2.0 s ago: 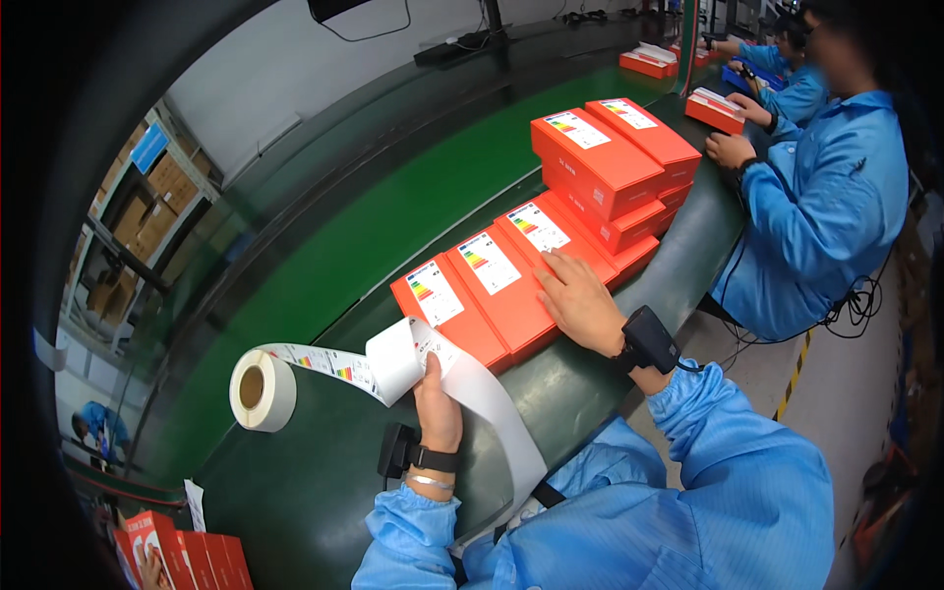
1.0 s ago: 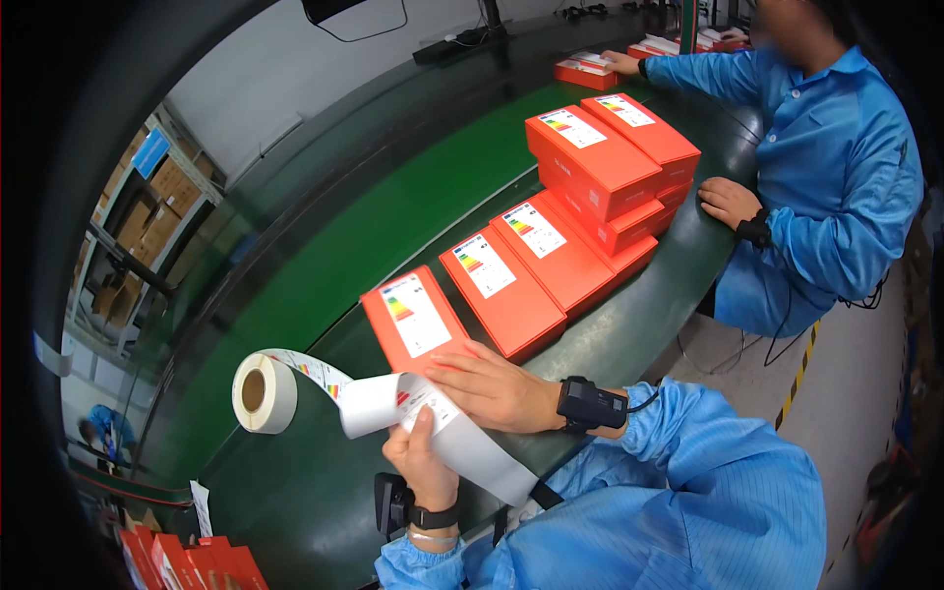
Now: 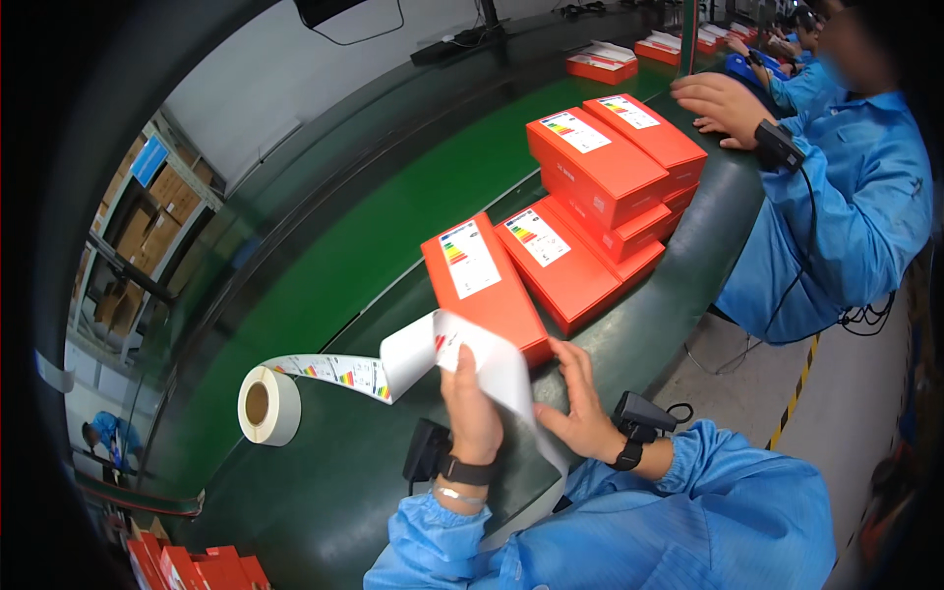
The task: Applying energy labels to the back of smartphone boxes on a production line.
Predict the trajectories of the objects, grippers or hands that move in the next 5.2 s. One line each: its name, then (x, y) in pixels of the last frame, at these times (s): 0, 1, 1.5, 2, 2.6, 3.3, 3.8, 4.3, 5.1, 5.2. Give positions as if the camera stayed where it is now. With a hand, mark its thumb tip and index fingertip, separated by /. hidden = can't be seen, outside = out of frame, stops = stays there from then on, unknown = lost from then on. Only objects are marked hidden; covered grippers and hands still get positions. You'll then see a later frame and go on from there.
red smartphone box: (481, 288) (560, 203) stops
red smartphone box: (537, 355) (543, 251) stops
long strip of energy labels: (435, 339) (482, 289) (259, 457) (202, 542) (321, 490) (198, 529) (335, 377) (268, 417) (398, 392) (396, 391)
left hand: (462, 348)/(464, 326) (524, 281)/(530, 255) (236, 425)/(256, 416) (155, 503)/(165, 493) (374, 589)/(426, 579) outside outside (271, 542)/(262, 528) (316, 413)/(301, 399) (318, 414)/(303, 399)
right hand: (535, 408)/(554, 340) (640, 325)/(657, 273) (492, 341)/(494, 285) (564, 260)/(562, 227) (273, 370)/(259, 395) (146, 289)/(138, 312) unknown

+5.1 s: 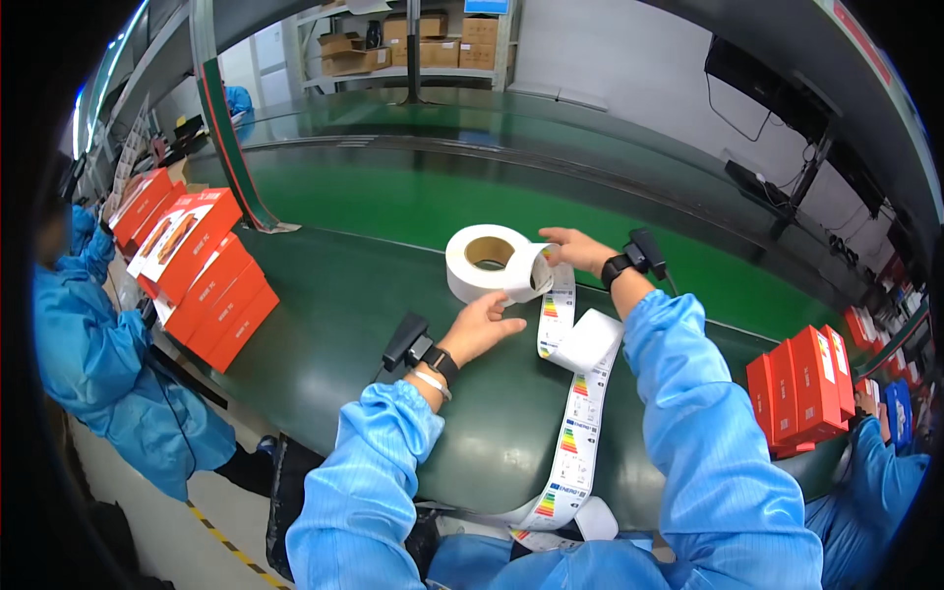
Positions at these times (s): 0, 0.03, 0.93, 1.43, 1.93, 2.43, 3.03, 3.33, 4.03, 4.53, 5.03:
white roll of energy labels: (487, 263) (488, 261) (510, 299) stops
long strip of energy labels: (584, 376) (585, 374) (578, 429) (566, 452) (391, 258) (386, 383) (371, 463) (420, 404) (383, 332) (413, 411) (503, 356)
left hand: (521, 320)/(504, 293) (523, 322)/(506, 294) (562, 447)/(584, 427) (581, 510)/(590, 448) (236, 448)/(243, 430) (223, 503)/(227, 478) (385, 349)/(419, 362) (443, 477)/(454, 429) (370, 530)/(338, 490) (406, 513)/(412, 487) (415, 468)/(421, 448)
right hand: (548, 260)/(539, 236) (545, 262)/(535, 238) (549, 558)/(513, 545) (575, 354)/(531, 384) (616, 96)/(589, 86) (626, 128)/(599, 125) (509, 318)/(466, 236) (469, 252)/(445, 234) (432, 242)/(403, 212) (447, 255)/(420, 213) (563, 449)/(557, 437)

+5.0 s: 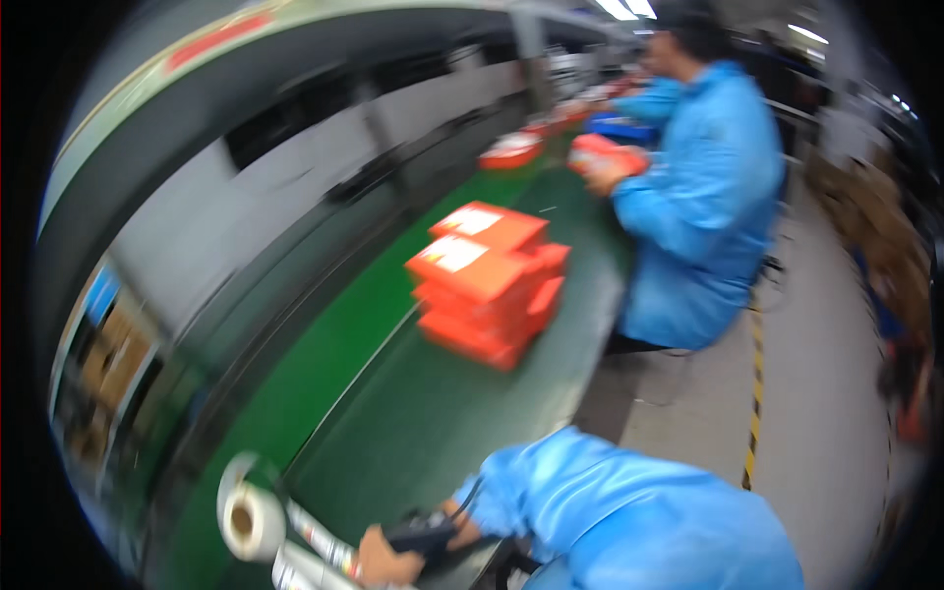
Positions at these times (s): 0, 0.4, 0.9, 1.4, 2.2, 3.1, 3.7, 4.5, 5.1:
long strip of energy labels: (317, 549) hidden hidden hidden (336, 577) outside outside outside (309, 558)
left hand: outside (304, 581)/(308, 575) (308, 586)/(314, 579) (309, 576)/(316, 571) (307, 583)/(318, 580) outside/(334, 589) outside/(300, 582) outside (334, 565)/(339, 555)
right hand: (423, 542)/(412, 540) (363, 513)/(353, 509) (381, 542)/(380, 533) outside unknown

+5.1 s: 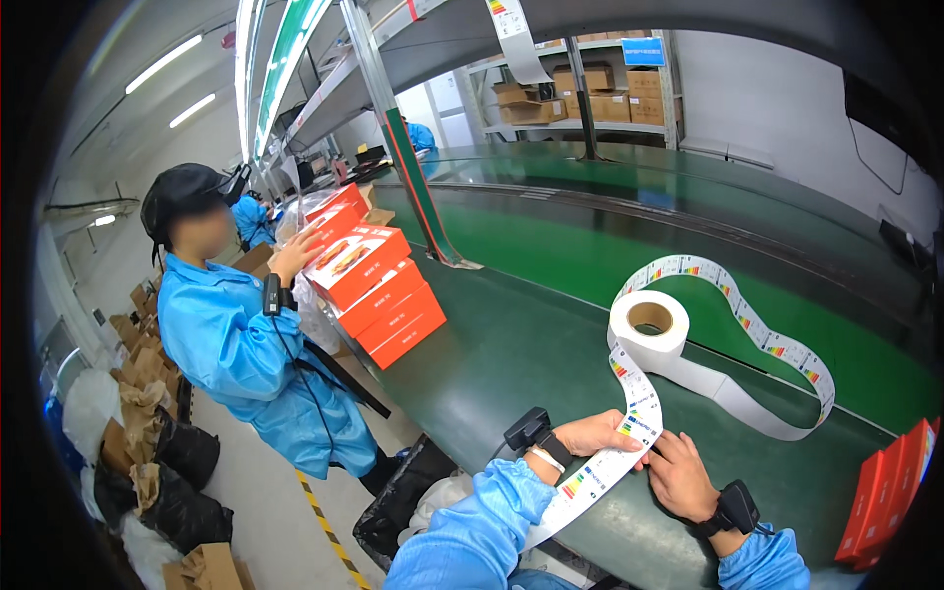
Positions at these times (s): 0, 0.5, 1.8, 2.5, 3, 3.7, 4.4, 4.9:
long strip of energy labels: (637, 413) (633, 411) (630, 414) (635, 425) (628, 439) stops
left hand: (642, 445)/(651, 444) (639, 441)/(646, 441) (639, 435)/(637, 426) (640, 446)/(637, 436) outside unknown
right hand: (655, 472)/(643, 454) (649, 471)/(638, 451) (647, 472)/(641, 444) (638, 426)/(637, 430) (633, 434)/(635, 438) stops

